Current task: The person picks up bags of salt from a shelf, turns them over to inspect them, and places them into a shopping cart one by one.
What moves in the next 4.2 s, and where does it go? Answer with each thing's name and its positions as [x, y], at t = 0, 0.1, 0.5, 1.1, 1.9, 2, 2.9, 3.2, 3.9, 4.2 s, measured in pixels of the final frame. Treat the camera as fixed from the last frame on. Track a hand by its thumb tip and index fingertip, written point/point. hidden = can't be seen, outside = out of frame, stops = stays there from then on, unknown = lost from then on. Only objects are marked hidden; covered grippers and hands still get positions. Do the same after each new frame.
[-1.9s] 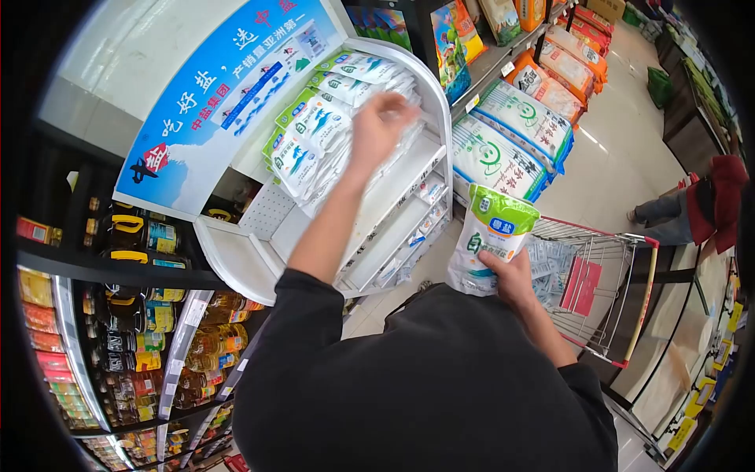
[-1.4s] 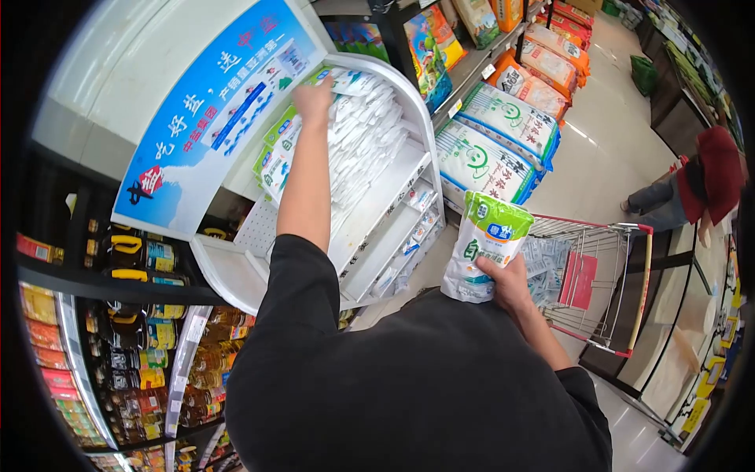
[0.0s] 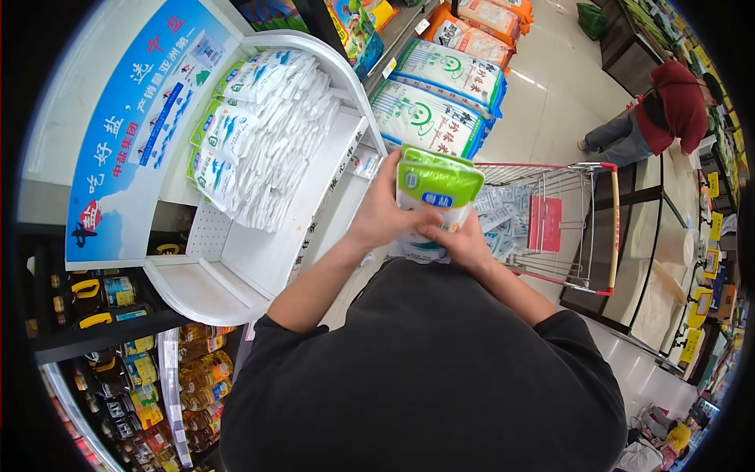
green and white salt bag: hidden hidden [208, 135] [202, 135] [446, 197] [446, 198] hidden hidden hidden hidden
green and white salt bag: hidden hidden hidden hidden hidden hidden [251, 69] [445, 212] hidden hidden
left hand: [440, 218]/[414, 151] [446, 222]/[420, 160] [336, 147]/[293, 112] [212, 153]/[200, 138] [435, 263]/[443, 202] [428, 262]/[433, 203] [250, 93]/[242, 74] [427, 257]/[441, 231] [441, 282]/[463, 233] [384, 222]/[389, 187]
right hand: [420, 230]/[424, 199] [419, 237]/[422, 203] [427, 228]/[433, 201] [435, 213]/[428, 198] [452, 200]/[430, 186] [453, 199]/[429, 186] [456, 202]/[432, 194] [481, 189]/[431, 185] [473, 197]/[440, 185] [459, 202]/[436, 190]

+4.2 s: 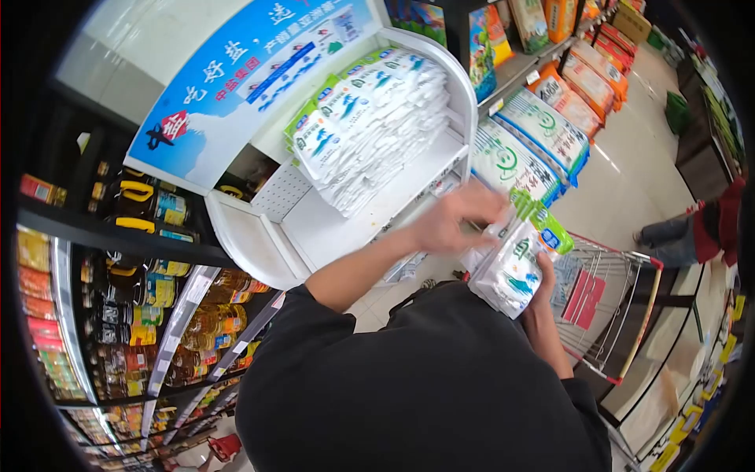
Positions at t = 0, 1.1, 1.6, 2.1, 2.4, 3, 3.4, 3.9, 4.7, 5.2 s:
stack of green and white salt bags: [521, 256] [502, 251] [526, 262] [535, 264] [511, 245] [500, 238] stops
stack of green and white salt bags: hidden hidden hidden hidden hidden hidden hidden [339, 107] [501, 241] [532, 255]
green and white salt bag: [316, 138] [359, 136] [527, 262] hidden hidden hidden hidden hidden hidden hidden
green and white salt bag: hidden hidden hidden hidden hidden hidden hidden hidden [356, 81] [385, 69]
left hand: [480, 247]/[494, 219] [347, 186]/[353, 164] [518, 286]/[533, 281] [532, 286]/[545, 279] [466, 291]/[470, 282] [457, 298]/[459, 289] [458, 215]/[460, 203] [379, 124]/[344, 99] [463, 221]/[462, 188] [365, 64]/[365, 71]
right hand: [539, 253]/[520, 235] [518, 246]/[498, 234] [546, 258]/[514, 247] [540, 271]/[524, 268] [513, 239]/[516, 240] [500, 256]/[509, 258] [534, 274]/[532, 277] [534, 267]/[531, 268] [509, 228]/[500, 224] [535, 252]/[530, 241]

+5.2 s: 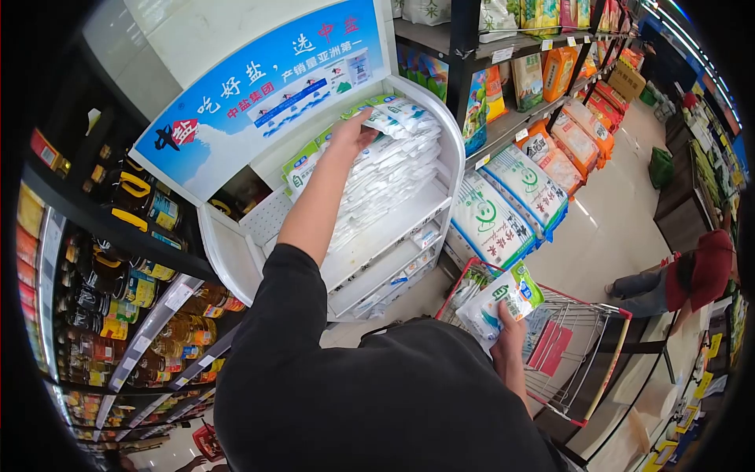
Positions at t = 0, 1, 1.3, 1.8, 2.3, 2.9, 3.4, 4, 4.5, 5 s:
stack of green and white salt bags: [500, 304] [490, 298] [493, 301] [492, 304] [481, 293] [473, 294] [467, 294] [472, 295] [483, 302] [483, 304]
green and white salt bag: hidden [413, 123] [415, 119] [413, 117] [487, 296] hidden hidden hidden hidden hidden
green and white salt bag: [310, 176] [310, 176] [310, 176] [310, 176] [310, 176] [310, 176] [311, 172] [356, 176] [487, 303] [486, 306]
left hand: [369, 110]/[368, 116] [431, 144]/[417, 124] [425, 134]/[414, 122] [398, 118]/[396, 118] [455, 318]/[466, 314] [346, 202]/[310, 171] [338, 195]/[312, 180] [325, 221]/[326, 201] [434, 285]/[443, 251] [348, 155]/[338, 147]
right hand: [504, 301]/[500, 292] [482, 305]/[485, 289] [486, 311]/[491, 293] [492, 307]/[492, 293] [497, 294]/[475, 286] unknown

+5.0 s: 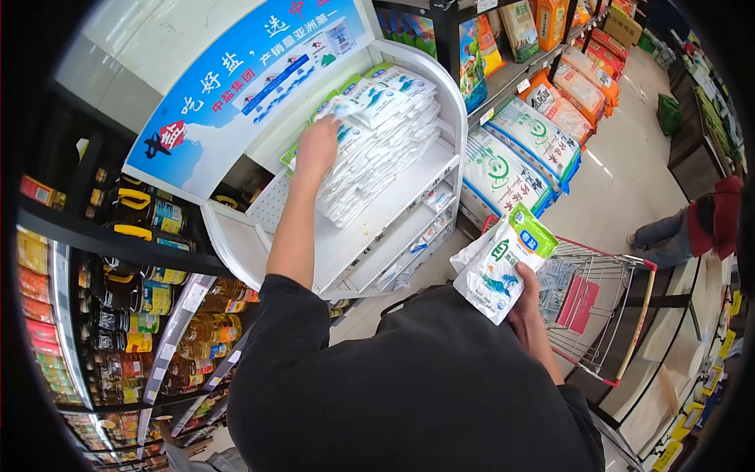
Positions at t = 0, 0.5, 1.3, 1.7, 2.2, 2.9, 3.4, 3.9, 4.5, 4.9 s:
stack of green and white salt bags: [504, 262] [509, 258] [516, 279] [493, 279] [494, 281] [494, 281] hidden hidden hidden hidden
stack of green and white salt bags: hidden hidden hidden hidden hidden [357, 98] [387, 122] [510, 232] [524, 242] [509, 225]
green and white salt bag: [336, 112] [513, 253] hidden hidden hidden hidden hidden hidden hidden hidden
green and white salt bag: hidden hidden hidden hidden hidden [389, 79] [389, 79] [389, 79] [389, 71] [516, 226]
left hand: [341, 125]/[331, 119] [477, 273]/[498, 263] [446, 301]/[449, 290] [438, 319]/[438, 309] [445, 274]/[443, 266] [395, 115]/[369, 85] [396, 151]/[394, 138] [432, 138]/[421, 106] [366, 75]/[370, 72] [477, 231]/[486, 228]
right hand: [518, 267]/[501, 251] [531, 261]/[496, 249] [515, 278]/[512, 279] [482, 285]/[488, 291] [510, 282]/[509, 287] [508, 258]/[508, 258] [491, 209]/[479, 209] [510, 243]/[497, 212] [520, 248]/[524, 235] [548, 212]/[507, 203]

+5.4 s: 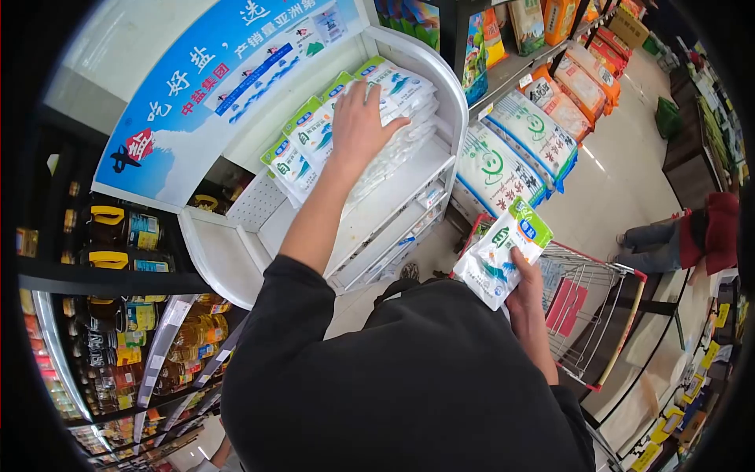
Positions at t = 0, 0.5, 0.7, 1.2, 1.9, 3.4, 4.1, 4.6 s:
stack of green and white salt bags: [504, 253] [508, 254] [506, 254] [496, 248] [497, 252] [520, 255] [521, 260] [536, 270]
green and white salt bag: [352, 104] [353, 101] [360, 83] [498, 249] hidden hidden hidden hidden
green and white salt bag: hidden hidden hidden hidden [316, 131] [524, 256] hidden hidden
green and white salt bag: hidden hidden hidden hidden [387, 83] [396, 84] [531, 262] [543, 269]
left hand: [408, 118]/[385, 88] [378, 109]/[367, 100] [353, 102]/[352, 90] [474, 289]/[488, 274] [338, 154]/[334, 131] [403, 109]/[391, 79] [490, 280]/[509, 273] [518, 279]/[532, 273]
right hand: [514, 250]/[510, 235] [520, 253]/[514, 237] [516, 253]/[510, 239] [515, 243]/[494, 236] [508, 247]/[498, 238] [537, 256]/[523, 239] [528, 250]/[511, 240] [540, 270]/[526, 257]

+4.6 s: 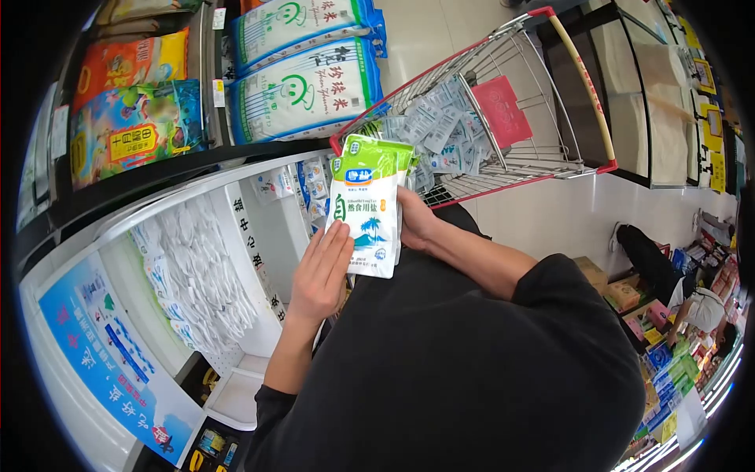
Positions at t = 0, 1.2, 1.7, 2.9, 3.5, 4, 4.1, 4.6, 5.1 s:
stack of green and white salt bags: [368, 205] [406, 134] [397, 124] hidden hidden hidden hidden hidden hidden
green and white salt bag: hidden hidden hidden [188, 353] [188, 359] [300, 303] [309, 297] [299, 309] [292, 311]
left hand: [344, 261]/[350, 239] [405, 322]/[401, 321] [374, 295]/[371, 291] [207, 338]/[189, 349] [210, 364]/[196, 364] [282, 357]/[260, 353] [225, 360]/[212, 362] [199, 324]/[173, 325] [192, 322]/[175, 322]
right hand: [381, 186]/[356, 188] [402, 128]/[408, 129] [390, 152]/[401, 149] [315, 274]/[311, 260] [312, 283]/[310, 268] [292, 288]/[291, 278] [307, 283]/[305, 272] [310, 304]/[301, 287] [301, 304]/[294, 289]

